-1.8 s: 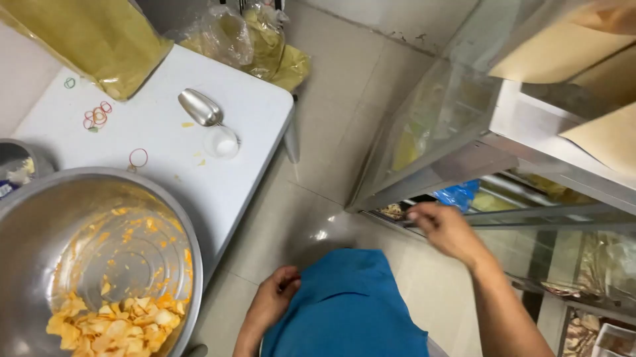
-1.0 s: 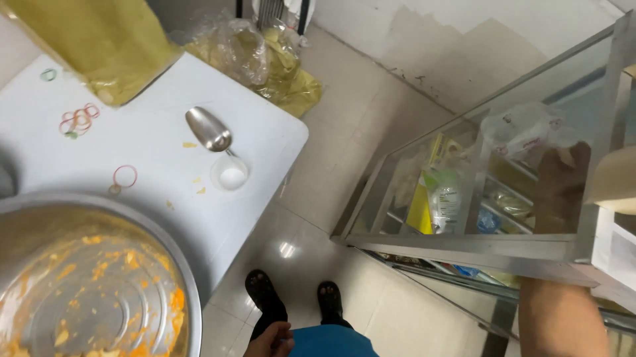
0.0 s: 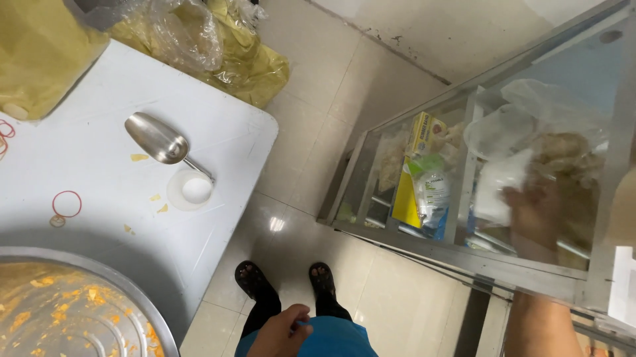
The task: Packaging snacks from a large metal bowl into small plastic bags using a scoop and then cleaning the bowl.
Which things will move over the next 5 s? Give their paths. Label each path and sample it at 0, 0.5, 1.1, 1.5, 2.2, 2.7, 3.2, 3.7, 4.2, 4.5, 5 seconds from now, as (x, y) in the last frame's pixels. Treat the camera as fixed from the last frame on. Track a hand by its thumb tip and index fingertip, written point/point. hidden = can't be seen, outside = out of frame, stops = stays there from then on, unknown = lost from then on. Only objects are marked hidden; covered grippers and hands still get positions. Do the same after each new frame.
white pack of plastic bags with red print: (504, 186) (474, 317) (411, 338) (405, 343) (397, 336) (334, 328) (250, 309) (210, 212) (200, 121) (194, 111) (208, 119)
left hand: (309, 325)/(310, 313) (431, 338)/(413, 320) outside/(404, 324) outside/(398, 320) outside/(386, 311) (342, 346)/(325, 294) (254, 317)/(251, 275) (217, 220)/(200, 183) (219, 140)/(182, 109) (209, 113)/(202, 105) (193, 105)/(194, 102)
right hand: (509, 191)/(528, 191) (467, 330)/(480, 312) (420, 328)/(415, 315) (422, 338)/(412, 325) (409, 330)/(404, 328) (362, 318)/(357, 316) (268, 310)/(270, 303) (231, 190)/(231, 192) (212, 105)/(208, 108) (206, 101)/(203, 104) (220, 124)/(213, 116)

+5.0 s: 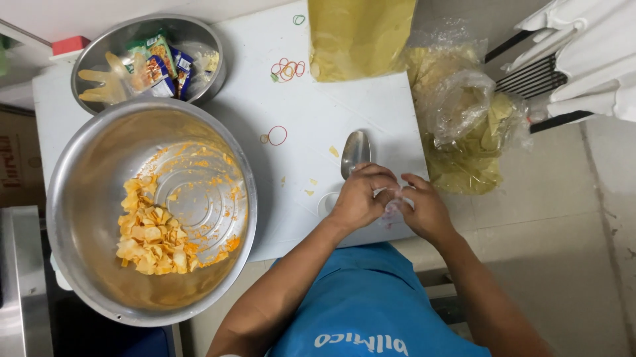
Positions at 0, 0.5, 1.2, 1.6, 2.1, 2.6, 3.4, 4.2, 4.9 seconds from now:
white pack of plastic bags with red print: (394, 203) (397, 191) stops
small clear plastic bag: hidden (375, 181) (324, 226) (298, 232) (260, 242) (236, 242) (171, 274) (211, 273) (182, 255)
left hand: (396, 190)/(399, 191) (361, 171)/(363, 166) (300, 185)/(302, 186) (295, 207)/(290, 213) (238, 272)/(243, 261) (187, 274)/(186, 271) (122, 297)/(120, 292) (205, 279)/(205, 275) (169, 268)/(169, 264)
right hand: (396, 203)/(398, 192) (409, 202)/(405, 190) (401, 206)/(415, 183) (295, 260)/(298, 210) (273, 229)/(270, 217) (281, 217)/(281, 194) (210, 239)/(216, 220) (196, 270)/(203, 258) (184, 267)/(180, 254)

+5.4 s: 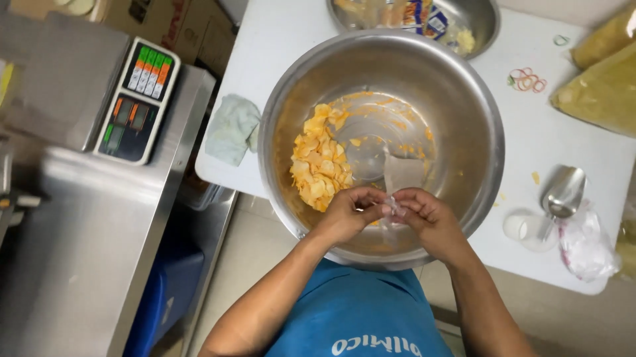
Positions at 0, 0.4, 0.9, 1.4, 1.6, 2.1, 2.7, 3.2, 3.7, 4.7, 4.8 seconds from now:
metal scoop: (563, 194) (563, 194) (563, 194) (563, 194) (563, 194) (563, 194) (563, 194) (548, 191) (532, 139) (346, 187) (338, 192)
small clear plastic bag: (399, 188) (398, 194) (413, 195) (416, 198) (407, 197) (403, 192) (424, 178) (392, 170) (327, 178) (228, 129) (240, 131)
left hand: (390, 208)/(387, 198) (402, 200)/(401, 199) (391, 186)/(394, 191) (382, 196)/(380, 188) (391, 194)/(393, 182) (377, 188)/(368, 179) (409, 187)/(408, 173) (361, 185)/(359, 181) (292, 182)/(284, 181) (221, 136)/(205, 122) (230, 139)/(213, 126)
right hand: (399, 211)/(395, 193) (413, 211)/(431, 193) (440, 204)/(456, 190) (455, 205)/(463, 189) (420, 217)/(430, 196) (418, 215)/(416, 201) (535, 203)/(532, 198) (534, 221)/(531, 220) (539, 189)/(537, 176) (365, 207)/(364, 198) (358, 214)/(356, 204)

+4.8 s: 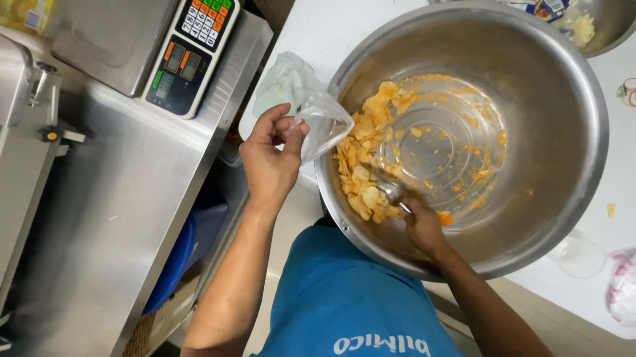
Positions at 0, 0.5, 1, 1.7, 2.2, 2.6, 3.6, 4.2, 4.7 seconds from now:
metal scoop: (386, 185) (378, 201) (428, 209) (441, 201) (439, 163) (374, 171) (463, 206) (433, 195) (493, 185)
small clear plastic bag: (316, 121) (343, 135) (392, 143) (421, 183) (361, 165) (338, 150) (399, 168) (419, 180) (415, 174)
left hand: (303, 128)/(288, 111) (341, 145)/(338, 139) (408, 176)/(412, 169) (410, 173)/(411, 166) (343, 145)/(347, 139) (314, 126)/(316, 120) (391, 152)/(397, 145) (421, 171)/(423, 165) (407, 159)/(412, 152)
right hand: (403, 214)/(403, 203) (409, 223)/(403, 215) (458, 239)/(448, 236) (462, 239)/(468, 224) (456, 196)/(457, 185) (387, 192)/(387, 184) (510, 247)/(492, 238) (449, 222)/(457, 225) (534, 244)/(532, 226)

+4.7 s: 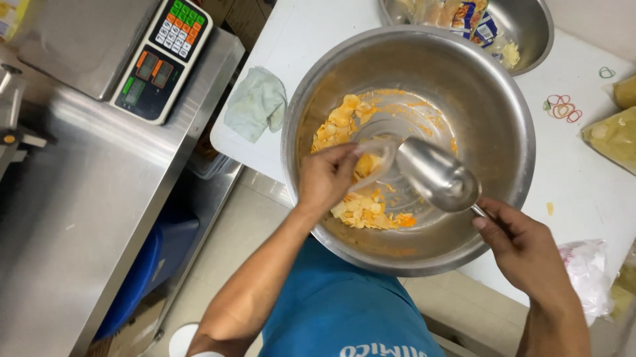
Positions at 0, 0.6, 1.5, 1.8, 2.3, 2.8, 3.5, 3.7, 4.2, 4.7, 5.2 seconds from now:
metal scoop: (440, 178) (407, 136) (374, 165) (341, 192) (354, 197) (391, 187) (420, 158) (408, 160) (434, 159) stops
small clear plastic bag: (368, 164) (293, 159) (292, 152) (296, 156) (304, 159) (359, 163) (345, 149) (348, 145) (380, 165) (412, 171) (386, 187)
left hand: (360, 150)/(365, 144) (272, 140)/(273, 132) (276, 133)/(275, 128) (282, 136)/(282, 131) (294, 141)/(294, 134) (361, 151)/(364, 148) (339, 127)/(343, 124) (336, 118)/(339, 115) (363, 155)/(367, 147) (412, 151)/(416, 142) (415, 215)/(424, 149)
right hand: (475, 225)/(474, 211) (418, 163)/(419, 158) (390, 192)/(390, 183) (360, 213)/(357, 206) (383, 218)/(379, 213) (428, 208)/(424, 205) (437, 182)/(439, 176) (419, 183)/(423, 179) (405, 161)/(403, 153) (428, 163)/(428, 127) (397, 167)/(382, 155)

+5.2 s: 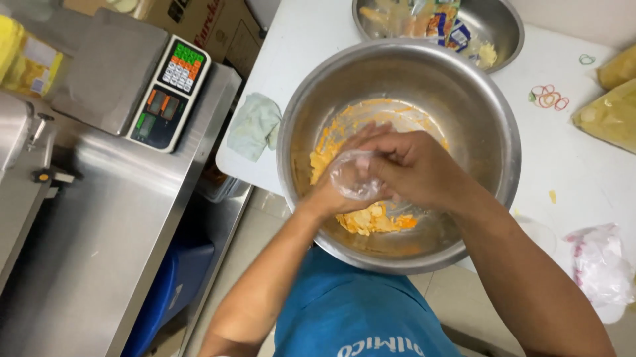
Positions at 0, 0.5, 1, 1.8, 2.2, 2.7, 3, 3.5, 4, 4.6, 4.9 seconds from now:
small clear plastic bag: (360, 177) (387, 176) (384, 177) (395, 180) (422, 183) (444, 180) (450, 186) (447, 195) (447, 207) (500, 222) (533, 243)
left hand: (392, 201)/(392, 140) (391, 165)/(405, 170) (386, 173)/(387, 176) (398, 175)/(399, 178) (423, 171)/(433, 174) (444, 174)/(446, 176) (455, 183)/(457, 184) (453, 188)/(453, 189) (460, 200)/(459, 195) (514, 199)/(513, 201) (587, 262)/(584, 271)
right hand: (364, 156)/(350, 147) (432, 127)/(427, 117) (426, 146)/(420, 138) (413, 181)/(418, 192) (466, 158)/(453, 166) (509, 180)/(488, 173) (519, 180)/(501, 162) (466, 227)/(446, 207) (501, 213)/(486, 204) (606, 219)/(591, 210) (579, 216)/(573, 207)

